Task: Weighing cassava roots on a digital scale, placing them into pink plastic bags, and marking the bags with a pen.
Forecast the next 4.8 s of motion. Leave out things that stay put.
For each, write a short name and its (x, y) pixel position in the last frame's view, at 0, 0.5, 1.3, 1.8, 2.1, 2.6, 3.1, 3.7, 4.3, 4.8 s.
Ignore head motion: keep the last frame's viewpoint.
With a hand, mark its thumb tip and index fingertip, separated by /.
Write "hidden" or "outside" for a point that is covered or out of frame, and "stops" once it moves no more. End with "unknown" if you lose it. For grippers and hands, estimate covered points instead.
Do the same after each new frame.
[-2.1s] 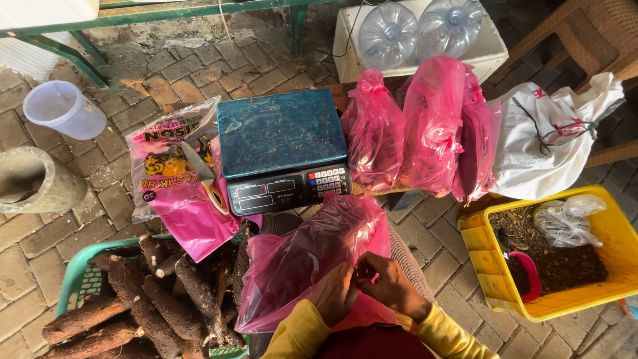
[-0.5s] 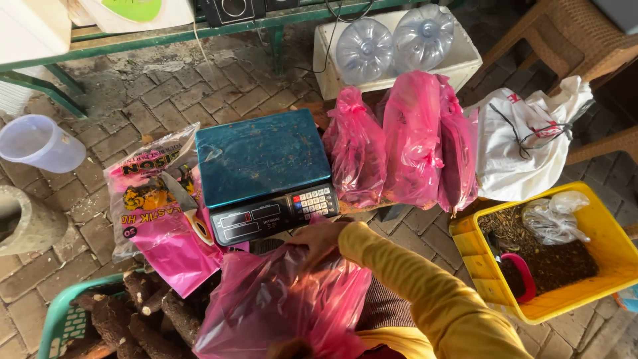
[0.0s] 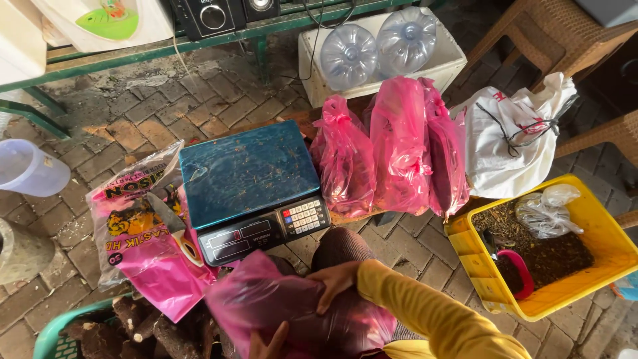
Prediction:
pink plastic bag filled with cassava: (296, 307) (386, 225) (422, 152) (429, 150) (428, 140) stops
empty pink plastic bag: hidden hidden hidden hidden hidden hidden (182, 266) (187, 271) (179, 264) (244, 325)
left hand: (287, 329)/(271, 314) (405, 236)/(375, 201) (424, 179)/(419, 143) (386, 216)/(387, 205) (263, 267)/(264, 259) (184, 303)/(192, 303) (206, 292)/(206, 293) (200, 290)/(197, 291) (188, 261)/(168, 267) (196, 259)/(177, 250)
right hand: (323, 313)/(304, 292) (425, 243)/(425, 218) (431, 144)/(448, 125) (430, 162)/(429, 153) (397, 223)/(398, 221) (277, 279)/(276, 274) (165, 305)/(160, 286) (176, 288)/(183, 282) (170, 302)/(186, 305) unknown

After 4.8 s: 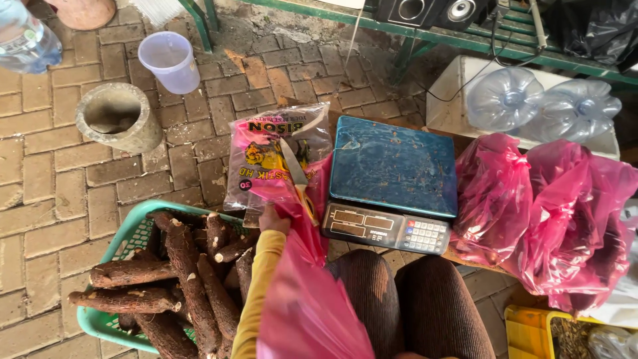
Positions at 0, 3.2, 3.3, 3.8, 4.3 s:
empty pink plastic bag: (307, 299) hidden (433, 296) (437, 305) (450, 321)
white marker pen: hidden (500, 141) (516, 191) (511, 312) (502, 333)

